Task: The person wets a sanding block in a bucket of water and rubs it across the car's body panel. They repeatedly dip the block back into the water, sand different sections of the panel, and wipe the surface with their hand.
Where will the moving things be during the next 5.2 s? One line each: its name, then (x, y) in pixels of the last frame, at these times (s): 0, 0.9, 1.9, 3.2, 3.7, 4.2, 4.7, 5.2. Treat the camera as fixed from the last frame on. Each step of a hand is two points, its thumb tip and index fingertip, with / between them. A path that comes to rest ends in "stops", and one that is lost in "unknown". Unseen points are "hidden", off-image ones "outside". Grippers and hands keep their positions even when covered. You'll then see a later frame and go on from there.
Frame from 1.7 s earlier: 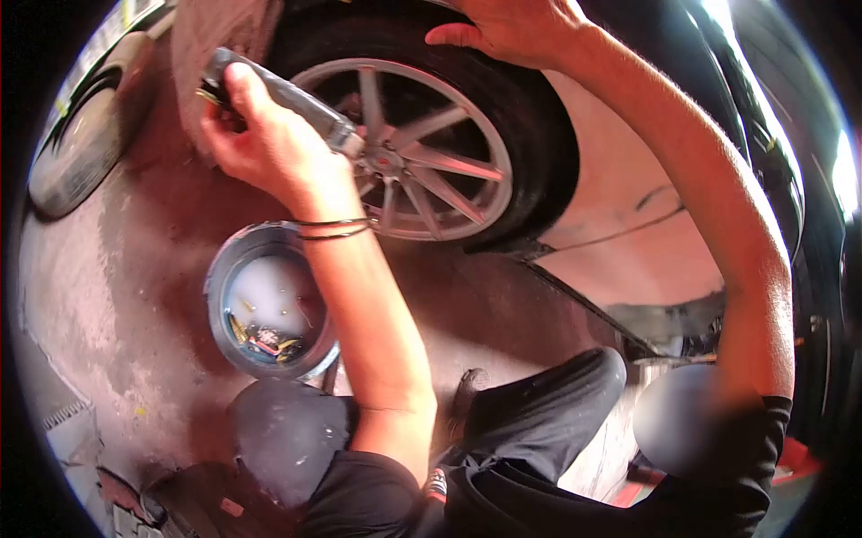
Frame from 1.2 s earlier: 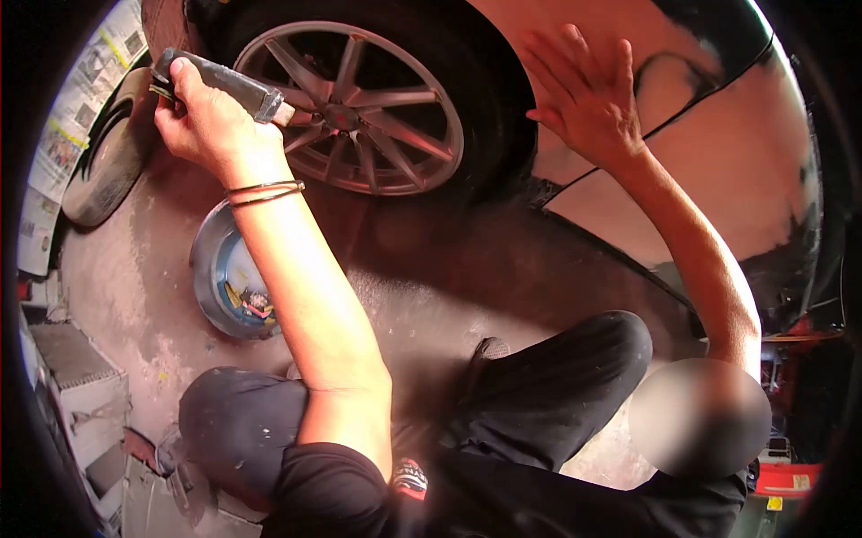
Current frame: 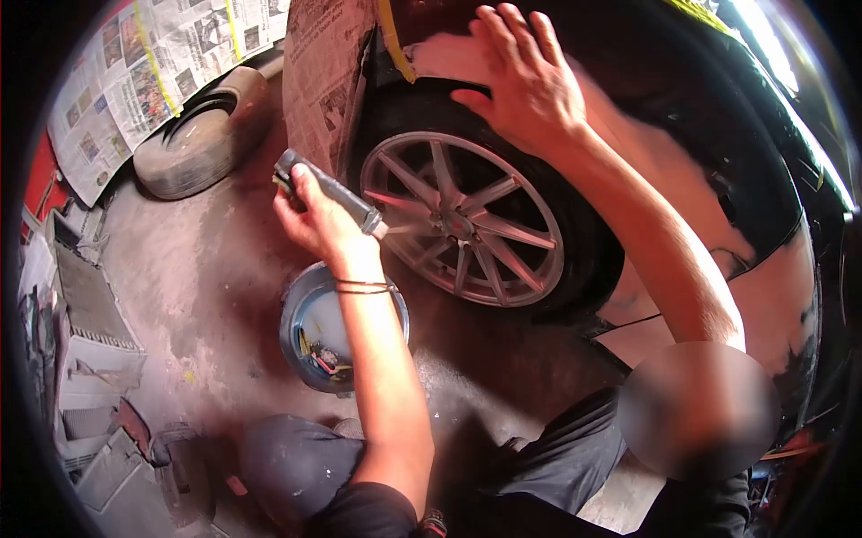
long black sanding block: (331, 194) (280, 199) (427, 191) hidden outside outside hidden hidden
left hand: (296, 165)/(296, 170) (263, 184)/(268, 191) (359, 159)/(353, 165) unknown
right hand: (458, 88)/(476, 21) (371, 61)/outside (599, 146)/(655, 95) unknown

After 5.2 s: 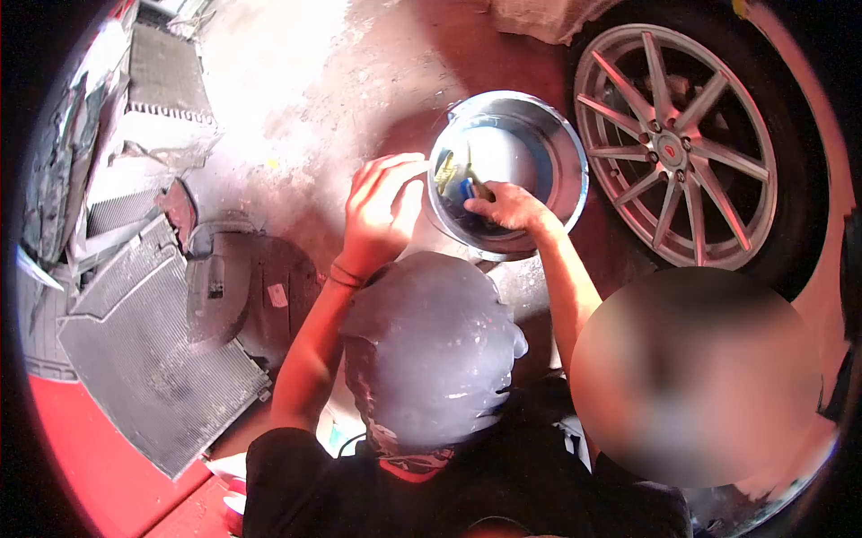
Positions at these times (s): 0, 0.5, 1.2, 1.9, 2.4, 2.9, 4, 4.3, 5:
small blue sanding block with sandpaper: (473, 190) (490, 156) (527, 148) hidden hidden hidden hidden hidden hidden
left hand: (415, 186)/(422, 167) (462, 172)/(474, 157) (509, 150)/(511, 136) unknown
right hand: (468, 203)/(478, 194) (485, 153)/(488, 151) (536, 166)/(526, 153) (652, 320)/(657, 292) (685, 346)/(691, 325) (680, 331)/(683, 308) (653, 331)/(657, 310) (649, 325)/(653, 303) (649, 322)/(654, 299)

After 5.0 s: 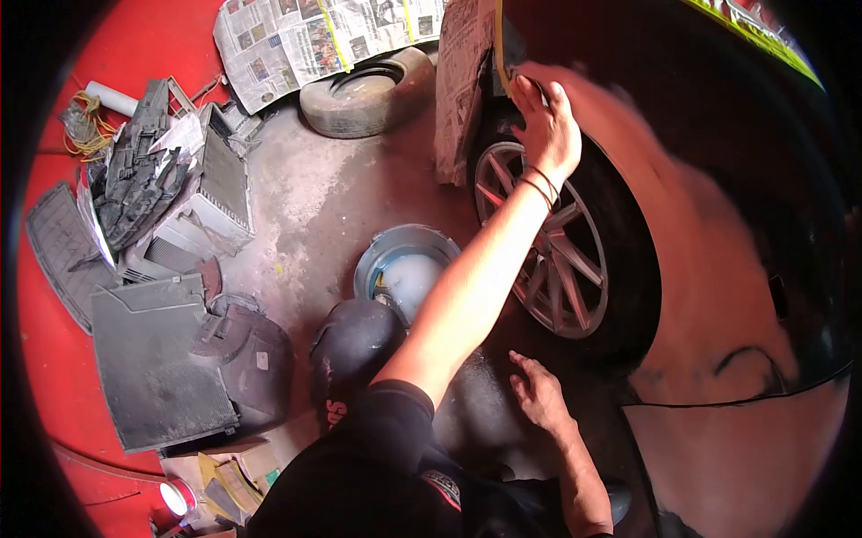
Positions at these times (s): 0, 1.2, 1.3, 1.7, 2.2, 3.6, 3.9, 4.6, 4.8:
small blue sanding block with sandpaper: (536, 94) (687, 213) (698, 208) (713, 162) (578, 78) (637, 147) (594, 105) (626, 152) (705, 224)
left hand: (552, 75)/(515, 71) (718, 237)/(674, 168) (728, 237)/(697, 168) (741, 203)/(709, 131) (607, 81)/(581, 48) (402, 242)/(402, 222) (401, 240)/(402, 221) (394, 248)/(402, 216) (406, 246)/(417, 210)
right hand: (518, 377)/(516, 354) (533, 429)/(527, 417) (530, 427)/(525, 411) (532, 416)/(528, 398) (537, 372)/(537, 352) (629, 178)/(622, 103) (596, 120)/(597, 66) (608, 160)/(637, 113) (675, 215)/(727, 195)

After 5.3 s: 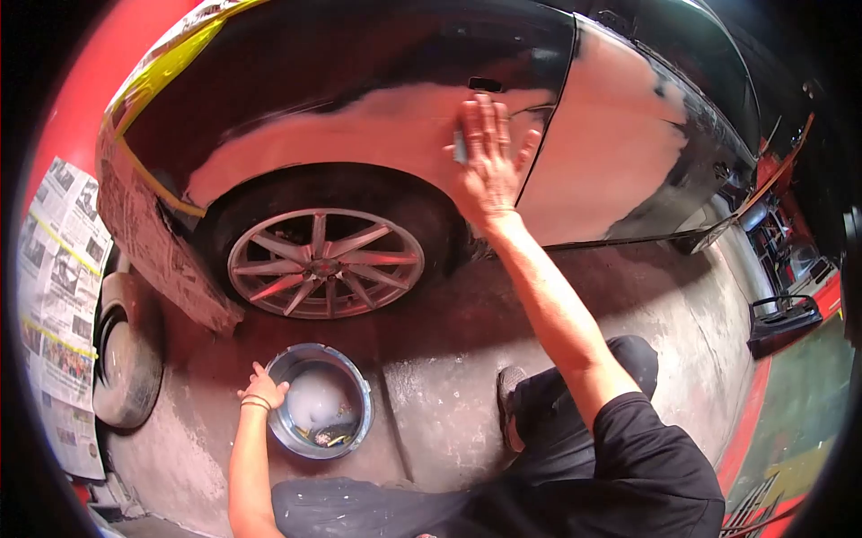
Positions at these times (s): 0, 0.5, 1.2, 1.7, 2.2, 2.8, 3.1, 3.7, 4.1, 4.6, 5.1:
small blue sanding block with sandpaper: (471, 137) (533, 106) (403, 17) (508, 50) (513, 131) (515, 157) (521, 158) (494, 202) (504, 208) (492, 224) (489, 238)
right hand: (453, 140)/(481, 98) (510, 106)/(543, 75) (387, 36)/outside (488, 45)/(506, 10) (485, 136)/(527, 112) (500, 151)/(533, 139) (506, 146)/(541, 139) (470, 192)/(523, 185) (489, 217)/(520, 191) (492, 225)/(511, 219) (505, 224)/(495, 221)

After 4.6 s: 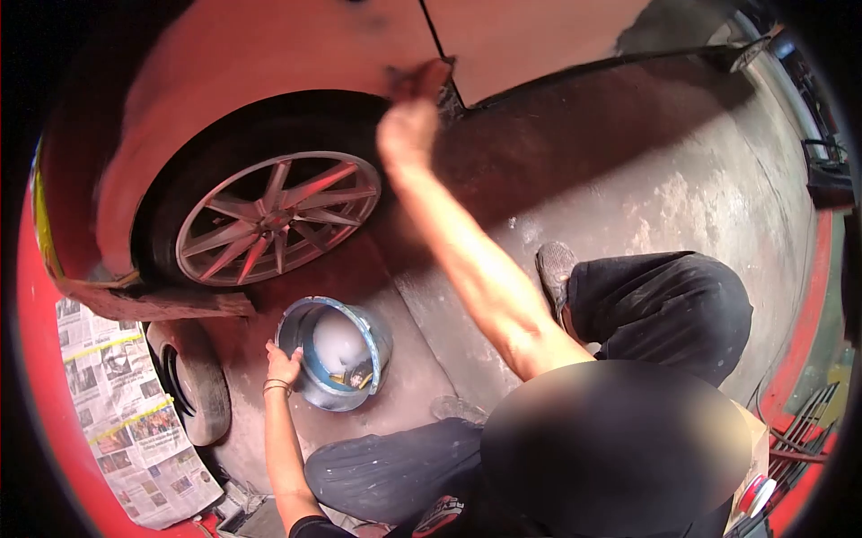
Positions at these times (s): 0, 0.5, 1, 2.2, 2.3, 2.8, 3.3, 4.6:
small blue sanding block with sandpaper: (420, 83) (438, 98) (448, 110) (441, 104) (441, 97) (412, 93) (417, 97) (137, 69)
right hand: (418, 85)/(448, 65) (449, 74)/(442, 74) (454, 105)/(449, 101) (468, 89)/(446, 85) (458, 80)/(444, 76) (422, 71)/(408, 69) (429, 68)/(413, 77) (169, 109)/(130, 76)

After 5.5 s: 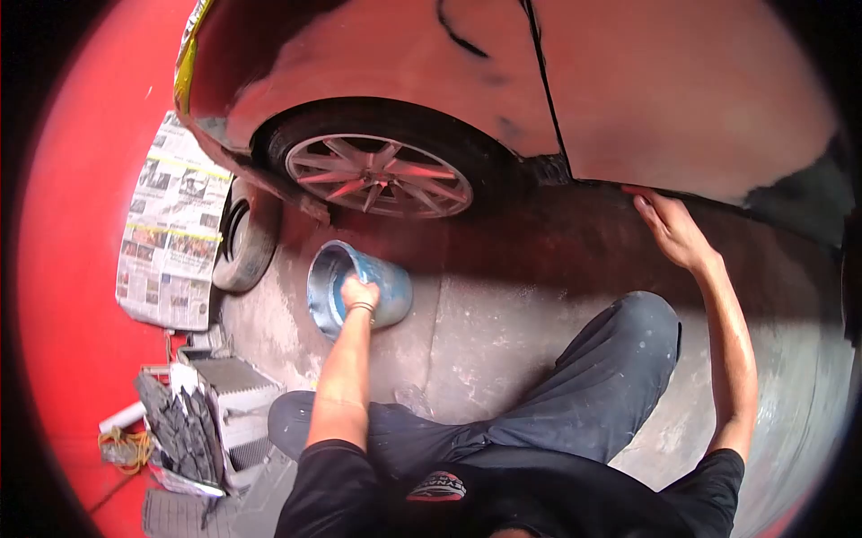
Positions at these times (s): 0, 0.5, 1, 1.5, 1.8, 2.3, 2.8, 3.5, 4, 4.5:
small blue sanding block with sandpaper: (641, 194) (529, 199) (542, 289) (581, 307) hidden hidden hidden hidden hidden hidden
blue plastic bucket: (357, 291) (430, 277) (561, 299) (574, 288) stops
wet reddish cloth: hidden (468, 287) (468, 287) hidden hidden hidden (496, 225) (261, 53) hidden hidden
left hand: (373, 285)/(368, 280) (459, 332)/(460, 312) (572, 356)/(575, 347) (562, 352)/(569, 343) (533, 310)/(540, 289) (538, 272)/(537, 257) (576, 295)/(594, 235) (532, 209)/(530, 188) (519, 235)/(525, 221) (515, 243)/(521, 237)
right hand: (637, 200)/(626, 188) (551, 200)/(530, 198) (532, 265)/(539, 273) (571, 310)/(587, 299) (574, 324)/(582, 312) (573, 304)/(577, 293) (616, 260)/(611, 244) (536, 69)/(543, 56) outside unknown

